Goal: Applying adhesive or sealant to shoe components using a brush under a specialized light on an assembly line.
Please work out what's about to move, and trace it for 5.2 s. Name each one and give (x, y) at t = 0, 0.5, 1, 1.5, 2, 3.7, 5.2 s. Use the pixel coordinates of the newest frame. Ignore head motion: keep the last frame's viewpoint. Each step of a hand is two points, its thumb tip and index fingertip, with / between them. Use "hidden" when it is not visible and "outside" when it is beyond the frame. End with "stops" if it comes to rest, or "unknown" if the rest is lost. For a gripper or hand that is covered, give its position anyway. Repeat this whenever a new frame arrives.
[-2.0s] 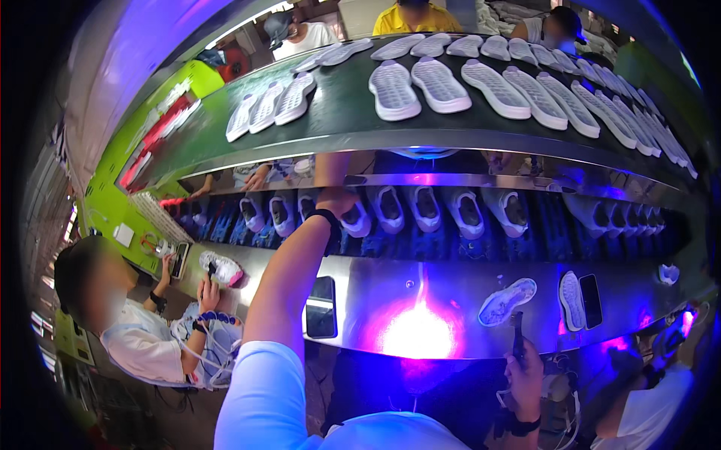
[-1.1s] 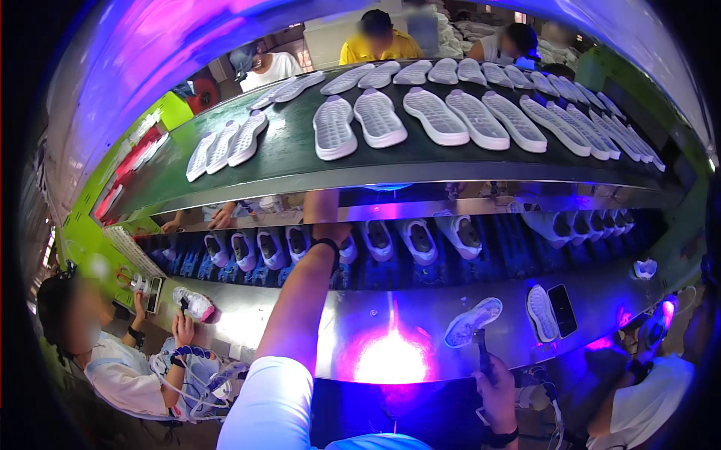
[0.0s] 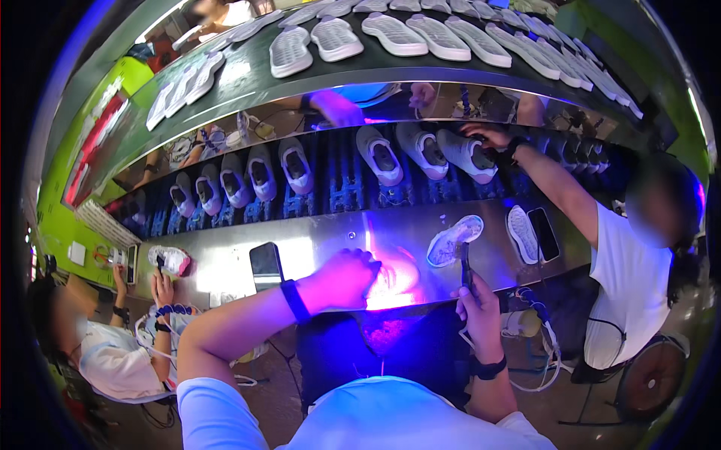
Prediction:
black-handled glue brush: (465, 268) (448, 298) (389, 293) (387, 306) (400, 319) (449, 290) (451, 292)
white shoe upper on a last: (381, 276) (350, 306) (348, 319) (347, 318) (355, 322) (389, 268) (410, 304)
left hand: (360, 295)/(374, 267) (367, 319)/(367, 280) (361, 350)/(351, 325) (351, 345)/(351, 325) (360, 351)/(362, 322) (383, 289)/(384, 242) (411, 317)/(404, 297)
right hand: (460, 291)/(464, 270) (445, 320)/(449, 295) (394, 305)/(394, 287) (389, 321)/(388, 302) (401, 335)/(399, 315) (440, 302)/(445, 284) (455, 305)/(452, 285)

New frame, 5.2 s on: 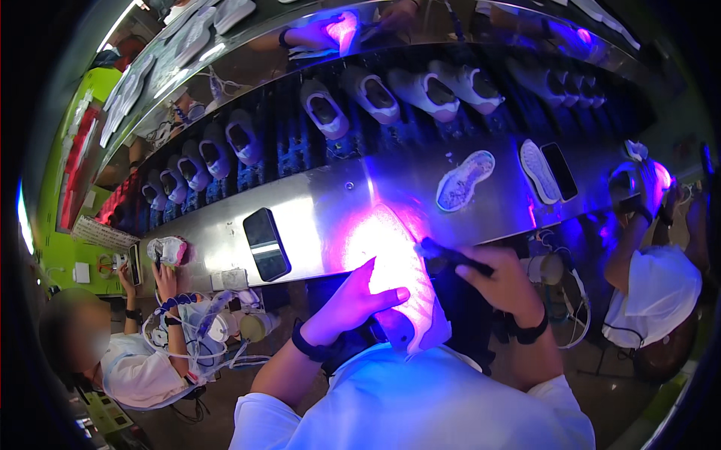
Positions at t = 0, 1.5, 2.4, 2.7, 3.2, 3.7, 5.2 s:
black-handled glue brush: (453, 256) (462, 296) (426, 290) (416, 271) (484, 242) (458, 241) (422, 260)
white shoe upper on a last: (403, 276) (361, 314) (341, 316) (248, 257) (238, 159) (222, 161) (222, 161)
white shoe upper on a last: (371, 94) (371, 94) (371, 94) (371, 94) (371, 94) (316, 133) (375, 301)
left hand: (405, 293)/(398, 265) (354, 279)/(379, 278) (326, 293)/(371, 295) (308, 212)/(312, 198) (255, 140)/(245, 137) (321, 107)/(311, 108) (390, 340)/(382, 313)
right hand: (459, 273)/(453, 247) (473, 310)/(464, 285) (424, 306)/(417, 280) (422, 292)/(417, 267) (481, 268)/(481, 250) (452, 260)/(456, 243) (430, 275)/(426, 252)

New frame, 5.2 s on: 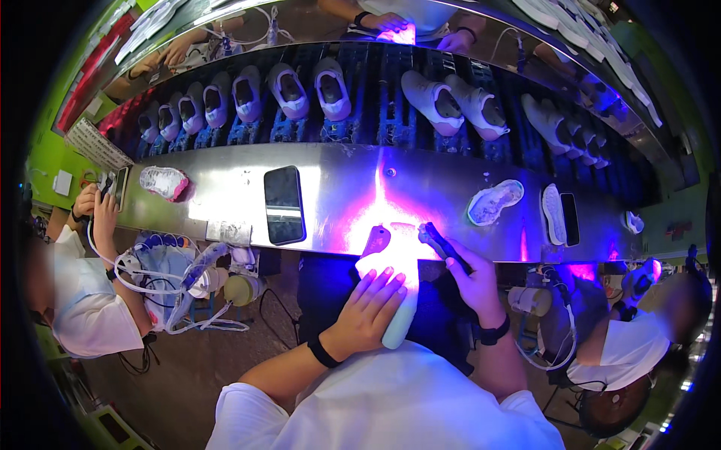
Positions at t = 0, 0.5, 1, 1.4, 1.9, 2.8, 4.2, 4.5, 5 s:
black-handled glue brush: (444, 247) (448, 272) (447, 282) (460, 297) (476, 312) (510, 261) (483, 274) (481, 277) (496, 287)
white shoe upper on a last: (394, 276) (401, 283) (400, 281) (408, 272) (431, 261) (462, 224) (441, 268) (447, 264) (454, 258)
left hand: (398, 318)/(403, 288) (398, 319)/(409, 293) (400, 321)/(409, 288) (416, 311)/(422, 266) (442, 292)/(446, 239) (442, 251)/(454, 192) (444, 284)/(431, 253) (446, 272)/(439, 247) (456, 267)/(445, 240)
right hand: (448, 263)/(449, 241) (449, 289)/(448, 267) (448, 299)/(445, 276) (459, 312)/(456, 288) (468, 327)/(468, 301) (500, 277)/(506, 253) (481, 287)/(485, 263) (480, 295)/(481, 270) (497, 303)/(495, 280)

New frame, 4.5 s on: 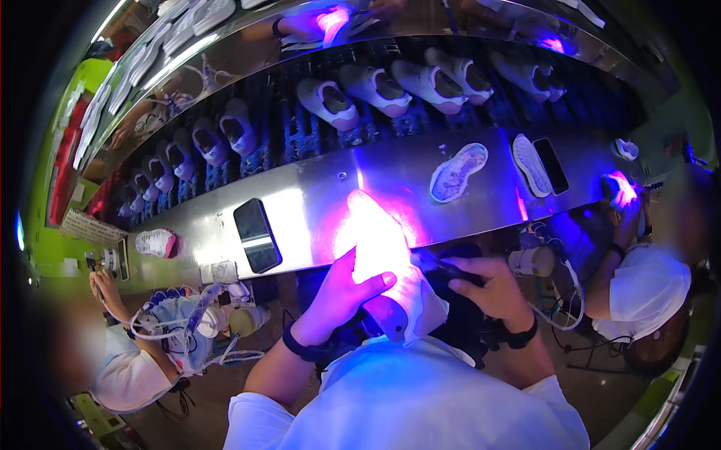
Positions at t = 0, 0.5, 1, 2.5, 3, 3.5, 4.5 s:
black-handled glue brush: (446, 268) (464, 275) (497, 280) (473, 252) (460, 252) (487, 267) (498, 233)
white shoe upper on a last: (391, 268) (388, 267) (406, 271) (389, 297) (392, 292) (389, 334) (277, 159)
left hand: (394, 276)/(390, 249) (399, 270)/(393, 241) (409, 254)/(396, 227) (388, 266)/(434, 271) (387, 266)/(433, 272) (401, 287)/(433, 261) (282, 136)/(262, 126)
right hand: (450, 286)/(444, 261) (468, 292)/(461, 268) (500, 295)/(497, 271) (482, 267)/(474, 237) (479, 263)/(468, 235) (489, 276)/(483, 254) (498, 258)/(500, 231)

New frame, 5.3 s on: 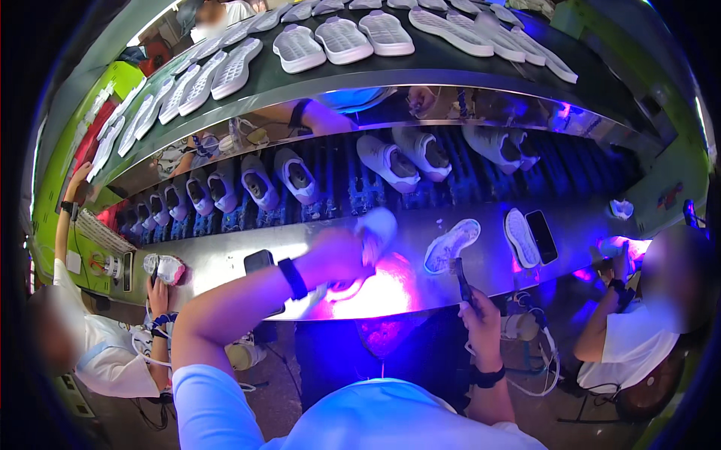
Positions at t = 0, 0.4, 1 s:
black-handled glue brush: (464, 285) (485, 286) (427, 297)
white shoe upper on a last: (363, 250) (383, 309) (355, 340)
left hand: (372, 267)/(361, 236) (397, 299)/(404, 284) (399, 361)/(384, 331)
right hand: (463, 306)/(466, 288) (478, 304)/(481, 285) (433, 309)/(434, 295)

